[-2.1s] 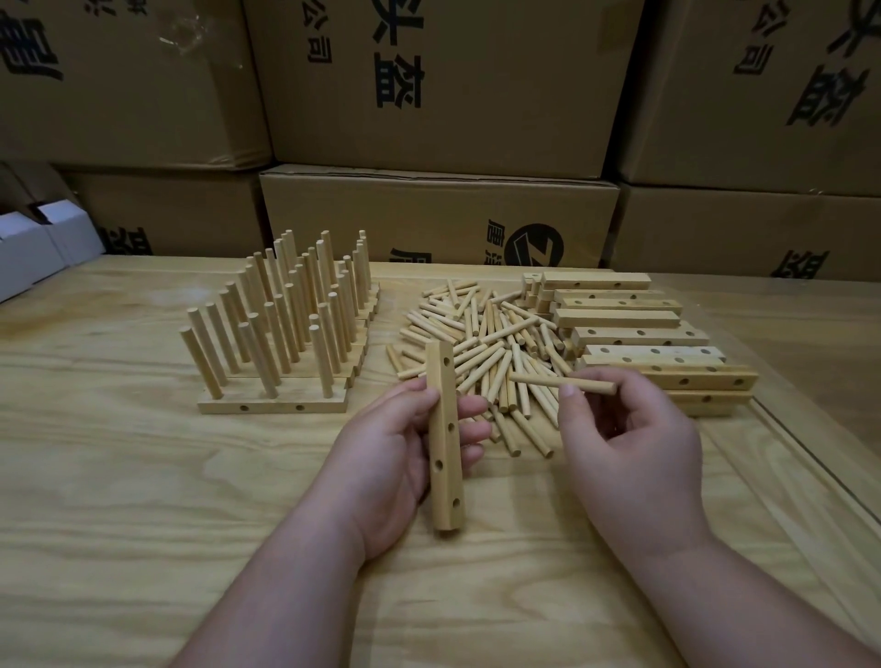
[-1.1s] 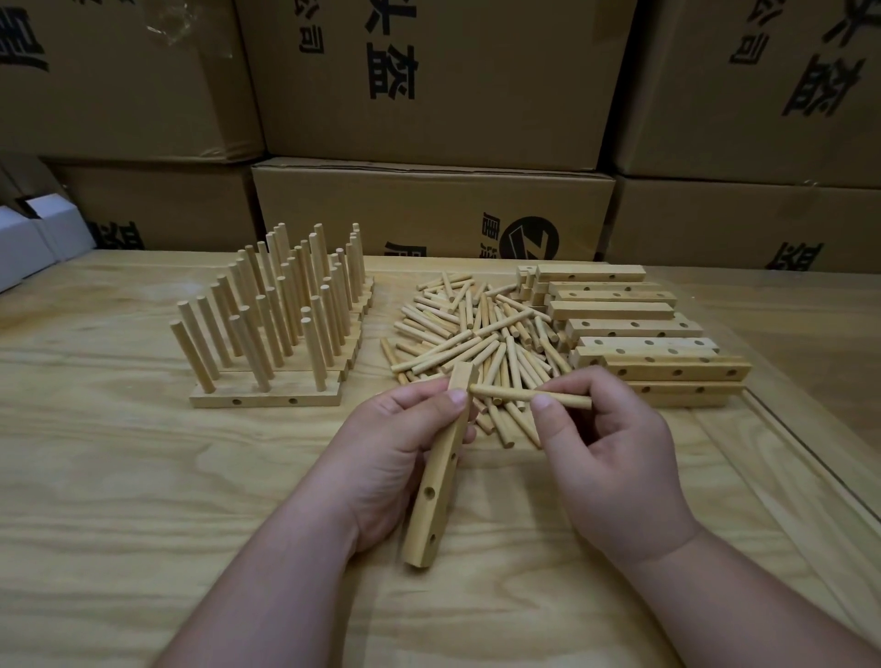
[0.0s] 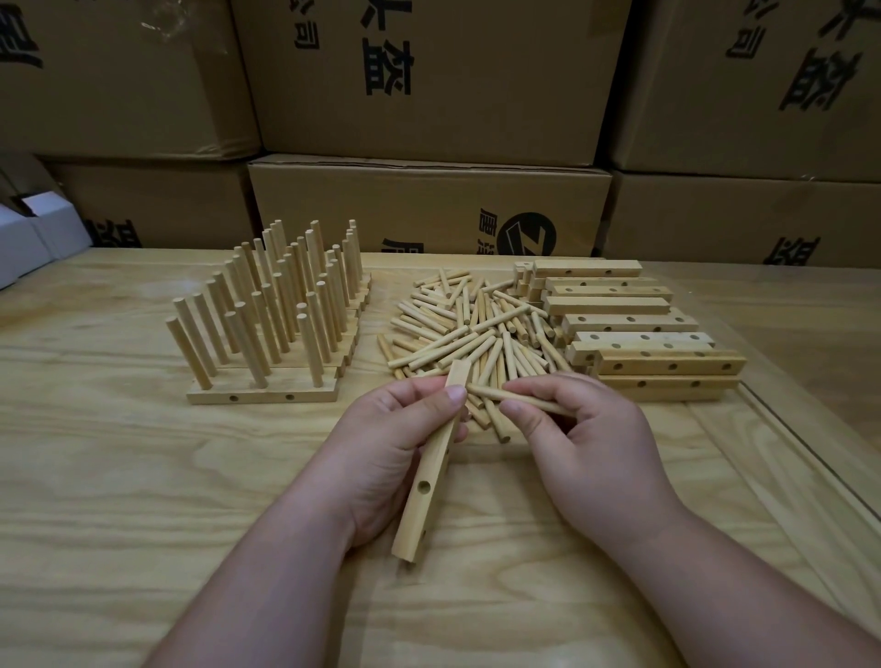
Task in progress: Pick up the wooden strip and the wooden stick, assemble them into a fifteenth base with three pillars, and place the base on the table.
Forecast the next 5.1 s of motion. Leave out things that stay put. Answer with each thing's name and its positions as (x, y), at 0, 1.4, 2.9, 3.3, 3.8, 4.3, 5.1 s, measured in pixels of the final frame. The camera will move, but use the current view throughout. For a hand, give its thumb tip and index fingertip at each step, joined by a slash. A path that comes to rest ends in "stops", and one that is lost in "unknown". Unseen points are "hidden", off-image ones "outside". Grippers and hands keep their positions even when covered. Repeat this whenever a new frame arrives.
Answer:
wooden strip with holes: (432, 461) (407, 411) (419, 419) (425, 427) (433, 426) (438, 423) (423, 426)
round wooden stick: (520, 399) (449, 314) (496, 352) (506, 364) (510, 363) (513, 370) (500, 357)
round wooden stick: hidden (551, 391) (485, 415) (492, 428) (493, 432) (498, 434) (491, 429)
left hand: (469, 395)/(475, 388) (399, 351)/(444, 375) (423, 358)/(452, 385) (432, 366)/(459, 389) (433, 364)/(460, 383) (440, 367)/(472, 382) (428, 362)/(463, 373)
right hand: (505, 407)/(499, 388) (557, 379)/(557, 383) (484, 424)/(478, 404) (471, 436)/(458, 400) (478, 429)/(466, 440) (474, 439)/(461, 425) (481, 430)/(465, 420)

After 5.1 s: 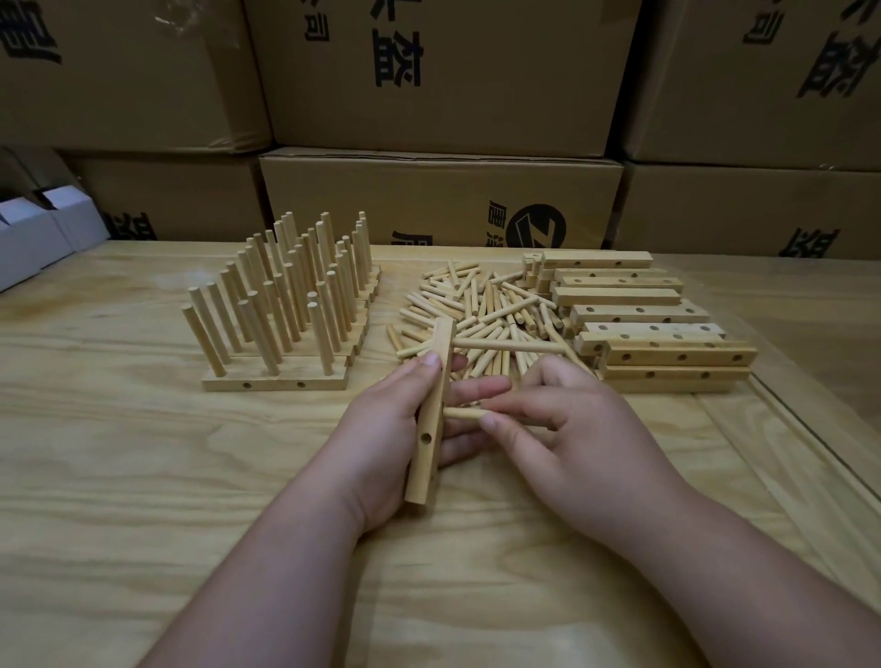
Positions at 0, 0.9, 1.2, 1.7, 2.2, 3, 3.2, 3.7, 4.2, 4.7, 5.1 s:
round wooden stick: (508, 346) (515, 356) (512, 350) (516, 350) (492, 327) (524, 357) (530, 366) (521, 356) (526, 364) (515, 353) (517, 351)
left hand: (436, 350)/(471, 361) (439, 358)/(479, 377) (440, 359)/(478, 378) (445, 354)/(479, 371) (424, 349)/(467, 364) (451, 357)/(485, 373) (457, 360)/(489, 371) (451, 360)/(486, 379) (454, 361)/(486, 381) (444, 362)/(482, 382) (446, 362)/(486, 387)
right hand: (488, 416)/(472, 406) (485, 418)/(458, 433) (484, 415)/(458, 446) (487, 410)/(477, 453) (489, 406)/(486, 402) (481, 416)/(465, 451) (483, 408)/(470, 447) (478, 428)/(458, 422) (479, 416)/(463, 454) (466, 426)/(446, 418) (463, 426)/(449, 415)

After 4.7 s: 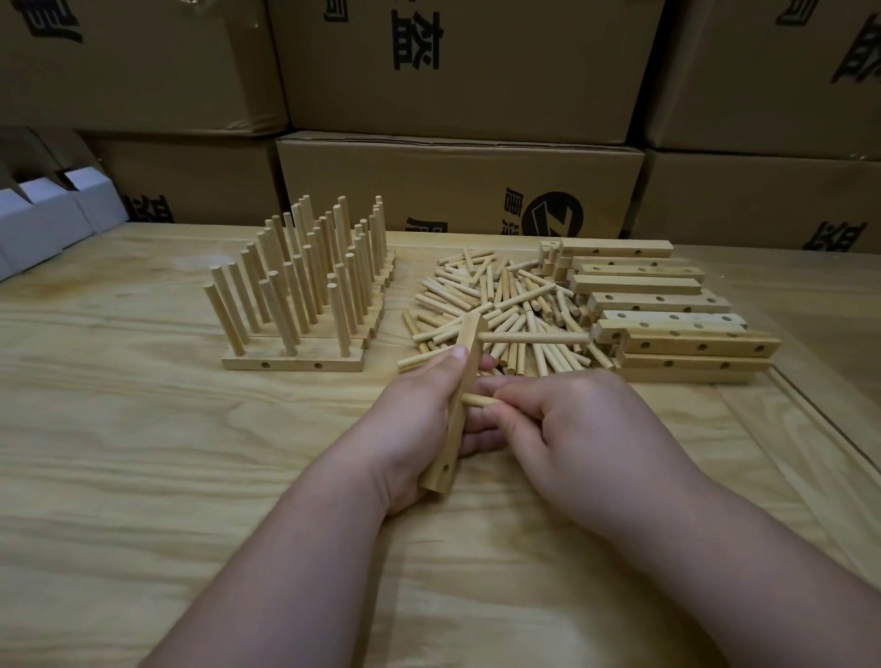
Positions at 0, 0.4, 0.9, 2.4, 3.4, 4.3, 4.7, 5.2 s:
wooden strip with holes: (454, 404) (457, 409) (443, 394) (460, 400) (436, 392) (432, 391) (442, 393) (455, 403)
round wooden stick: (534, 337) (536, 336) (494, 302) (537, 336) (492, 307) (478, 303) (503, 313) (539, 337)
round wooden stick: (515, 408) (517, 409) (526, 338) (519, 408) (551, 377) (563, 399) hidden hidden
round wooden stick: hidden hidden hidden hidden hidden (547, 362) (505, 387) (531, 397)
left hand: (463, 345)/(500, 366) (464, 345)/(504, 371) (435, 334)/(487, 352) (467, 339)/(500, 358) (428, 332)/(476, 343) (420, 332)/(467, 343) (434, 333)/(483, 347) (464, 343)/(504, 361)
right hand: (485, 408)/(464, 399) (483, 407)/(467, 397) (535, 340)/(523, 341) (499, 393)/(476, 419) (550, 373)/(530, 391) (586, 350)/(580, 349) (544, 380)/(549, 382) (508, 405)/(496, 386)

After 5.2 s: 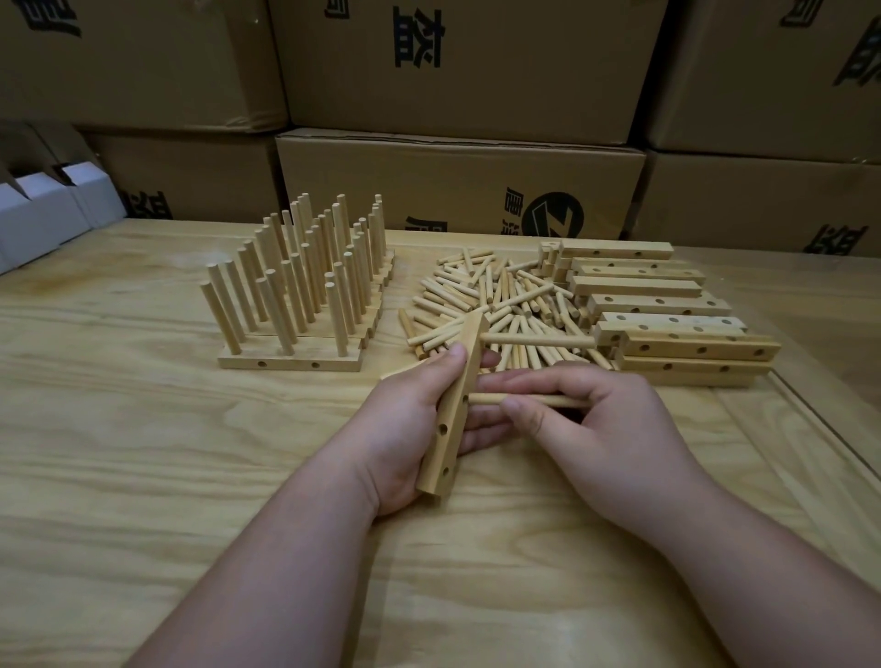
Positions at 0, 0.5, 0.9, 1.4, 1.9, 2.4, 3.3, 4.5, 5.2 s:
wooden strip with holes: (453, 405) (460, 409) (448, 401) (451, 404) (457, 408) (439, 394) (449, 402) (454, 405) (458, 409)
round wooden stick: (538, 339) (549, 346) (521, 324) (527, 328) (545, 356) (472, 292) (514, 318) (539, 344) (544, 351)
round wooden stick: (529, 399) (530, 422) (521, 402) (519, 407) (523, 419) (516, 366) (510, 411) (515, 421) (518, 419)
left hand: (462, 345)/(502, 363) (463, 347)/(506, 368) (450, 342)/(494, 360) (454, 339)/(495, 361) (467, 349)/(502, 368) (433, 336)/(485, 355) (446, 338)/(493, 360) (464, 342)/(496, 371) (473, 349)/(503, 376)
right hand: (505, 407)/(494, 388) (488, 428)/(478, 418) (506, 405)/(492, 388) (506, 413)/(491, 392) (495, 411)/(470, 433) (504, 372)/(490, 389) (496, 408)/(472, 412) (496, 418)/(489, 444) (497, 412)/(472, 436)

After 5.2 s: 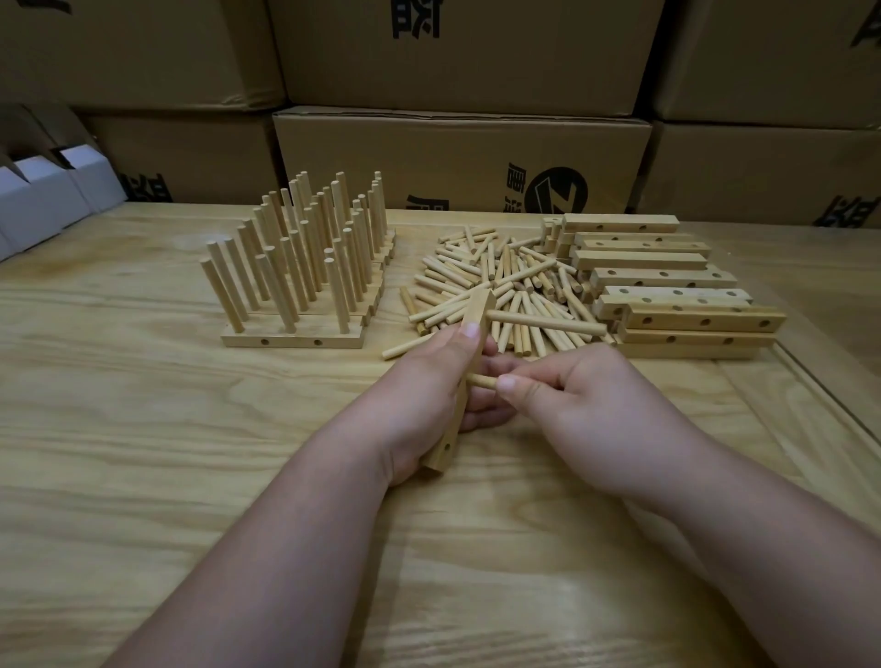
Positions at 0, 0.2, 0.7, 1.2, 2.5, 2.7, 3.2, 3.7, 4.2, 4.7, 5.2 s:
wooden strip with holes: (460, 381) (460, 380) (462, 382) (461, 381) (417, 336) (414, 336) (410, 326) (413, 323) (417, 317) (430, 322) (437, 324)
round wooden stick: (545, 322) (544, 319) (547, 326) (547, 323) (445, 240) (431, 235) (443, 236) (433, 226) (452, 221) (477, 235) (492, 245)
round wooden stick: (519, 390) (517, 389) (521, 386) (519, 392) (456, 293) (443, 288) (459, 293) (446, 284) (472, 283) (492, 298) (503, 309)
round wooden stick: hidden hidden hidden hidden hidden hidden hidden (549, 309) (516, 364) (509, 372) (509, 395)
left hand: (474, 322)/(504, 349) (472, 319)/(503, 347) (475, 322)/(505, 352) (476, 322)/(504, 351) (408, 307)/(443, 322) (409, 316)/(440, 324) (401, 305)/(437, 311) (404, 305)/(447, 311) (402, 286)/(451, 312) (419, 292)/(459, 321) (427, 293)/(459, 326)
right hand: (498, 383)/(473, 407) (497, 377)/(475, 405) (499, 377)/(485, 413) (494, 380)/(471, 407) (516, 390)/(506, 353) (501, 397)/(482, 372) (536, 361)/(535, 365) (581, 313)/(580, 317) (543, 370)/(551, 358) (527, 389)/(518, 379) (490, 408)/(465, 387)

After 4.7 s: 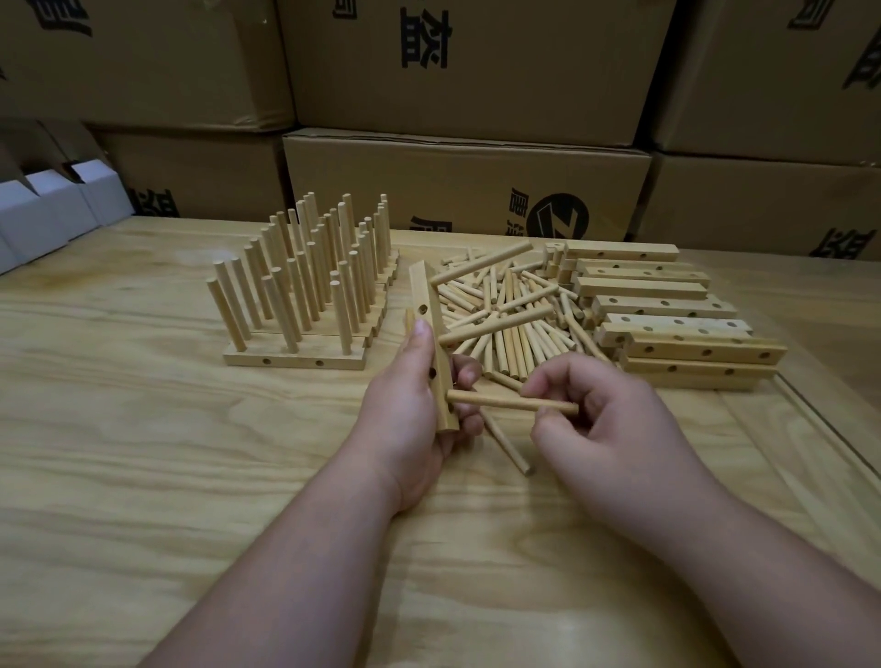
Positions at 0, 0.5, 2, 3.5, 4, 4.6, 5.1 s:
wooden strip with holes: (434, 347) (440, 350) (455, 349) (452, 342) (445, 347) (439, 348) (452, 349)
round wooden stick: (482, 263) (496, 273) (533, 305) (532, 289) (515, 278) (499, 268) (529, 290)
round wooden stick: (496, 325) (506, 336) (520, 373) (520, 367) (516, 349) (506, 339) (518, 366)
round wooden stick: (512, 401) (512, 425) (507, 438) (511, 442) (538, 395) (508, 422) (500, 439)
left hand: (423, 317)/(463, 347) (431, 319)/(462, 352) (439, 327)/(488, 352) (437, 323)/(477, 351) (428, 329)/(477, 342) (420, 323)/(480, 347) (432, 327)/(487, 356)
right hand: (530, 418)/(521, 409) (493, 438)/(468, 415) (474, 420)/(457, 438) (491, 424)/(488, 468) (521, 373)/(518, 399) (476, 432)/(464, 417) (463, 423)/(450, 446)

